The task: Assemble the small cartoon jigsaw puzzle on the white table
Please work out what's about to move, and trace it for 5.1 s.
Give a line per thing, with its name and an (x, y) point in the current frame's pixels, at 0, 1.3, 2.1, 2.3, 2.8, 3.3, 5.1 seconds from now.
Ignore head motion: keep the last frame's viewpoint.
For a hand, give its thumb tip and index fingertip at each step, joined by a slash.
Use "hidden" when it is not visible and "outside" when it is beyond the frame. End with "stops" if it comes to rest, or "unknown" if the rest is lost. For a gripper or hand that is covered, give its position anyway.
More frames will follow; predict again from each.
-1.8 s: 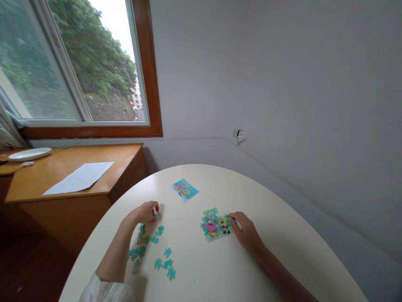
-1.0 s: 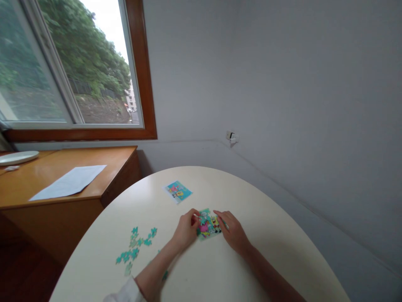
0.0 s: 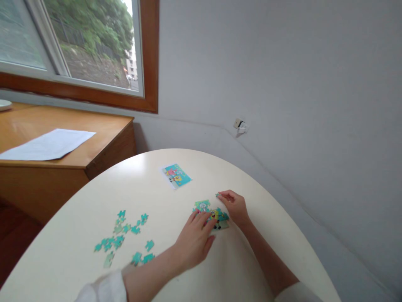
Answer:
small teal puzzle piece: (218, 195) (212, 204) (211, 204) (211, 204) (217, 198) hidden hidden
left hand: (212, 237)/(218, 222) (217, 244)/(219, 226) (217, 244)/(219, 225) (217, 244)/(218, 226) (217, 244)/(219, 226) (213, 231)/(217, 211) (216, 253)/(218, 237)
right hand: (217, 196)/(218, 196) (211, 205)/(211, 206) (210, 205)/(211, 207) (210, 205)/(212, 206) (215, 197)/(220, 198) (221, 189)/(220, 174) unknown

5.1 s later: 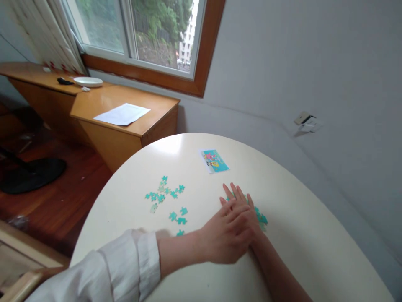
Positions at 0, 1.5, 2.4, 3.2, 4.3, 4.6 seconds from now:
partly assembled cartoon jigsaw puzzle: hidden hidden (251, 215) (252, 216) (271, 239) (271, 239)
bunch of loose teal puzzle pieces: (166, 200) (172, 205) (182, 197) (199, 191) (211, 198) (212, 198)
left hand: (249, 245)/(253, 231) (200, 224)/(196, 193) (169, 210)/(161, 185) (214, 204)/(211, 182) (211, 177)/(212, 174) (213, 177)/(215, 175)

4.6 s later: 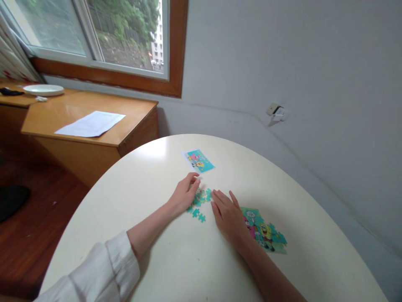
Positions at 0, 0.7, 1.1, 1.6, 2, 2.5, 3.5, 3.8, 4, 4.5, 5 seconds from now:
left hand: (199, 180)/(201, 177) (199, 180)/(201, 180) (196, 177)/(198, 180) (192, 175)/(195, 179) stops
right hand: (213, 202)/(208, 194) (208, 205)/(203, 197) (208, 206)/(201, 196) (204, 211)/(196, 207) (203, 212)/(200, 213) (206, 212)/(201, 216) (208, 209)/(199, 199) (208, 208)/(202, 201) (207, 209)/(204, 203) (207, 209)/(207, 208) (207, 210)/(207, 208)

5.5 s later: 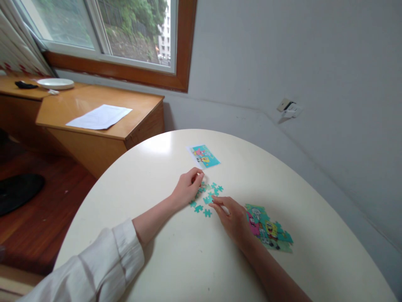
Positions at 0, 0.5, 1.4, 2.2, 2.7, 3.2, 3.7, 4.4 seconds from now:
small teal puzzle piece: (212, 200) (214, 195) (215, 194) (216, 196) (216, 195) (216, 196) (218, 194) (233, 189)
left hand: (203, 175)/(204, 179) (211, 199)/(217, 194) (215, 197)/(218, 192) (219, 200)/(212, 198) (216, 196)/(216, 196) (217, 198)/(217, 196) (218, 197)/(217, 196) (216, 191)/(211, 194)
right hand: (212, 203)/(210, 201) (218, 198)/(215, 193) (221, 196)/(216, 191) (219, 195)/(214, 193) (219, 194)/(215, 193) (219, 194)/(217, 195) (219, 195)/(215, 192) (233, 190)/(230, 188)

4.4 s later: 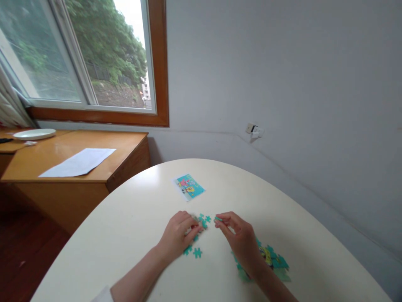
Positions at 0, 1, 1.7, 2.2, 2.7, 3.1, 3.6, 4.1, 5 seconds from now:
small teal puzzle piece: (217, 220) (264, 229) (265, 229) (265, 233) (265, 235) (264, 236) (265, 237) (265, 236) (267, 233)
right hand: (218, 221)/(215, 219) (266, 225)/(264, 227) (267, 228)/(264, 226) (265, 232)/(264, 234) (265, 235)/(265, 236) (266, 237)/(265, 237) (266, 238)/(265, 238) (265, 237)/(265, 238) (266, 232)/(268, 234)

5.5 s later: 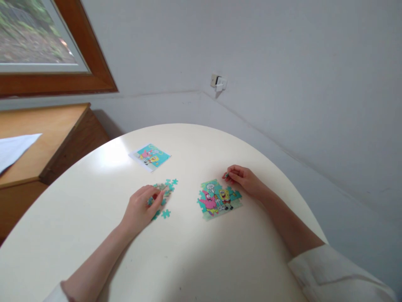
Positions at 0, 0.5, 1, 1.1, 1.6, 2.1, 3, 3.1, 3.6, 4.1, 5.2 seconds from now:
small teal puzzle piece: (225, 178) (227, 175) (225, 174) (225, 173) (224, 174) (226, 175) (233, 185) (233, 185) (233, 185) (233, 185) (204, 185)
right hand: (226, 174)/(229, 176) (225, 176)/(226, 175) (226, 177)/(222, 171) (226, 177)/(222, 171) (225, 178)/(222, 171) (226, 177)/(225, 174) (234, 186)/(233, 187) (234, 187)/(233, 187) (233, 188)/(233, 188) (234, 186)/(235, 187) (204, 191)/(204, 186)

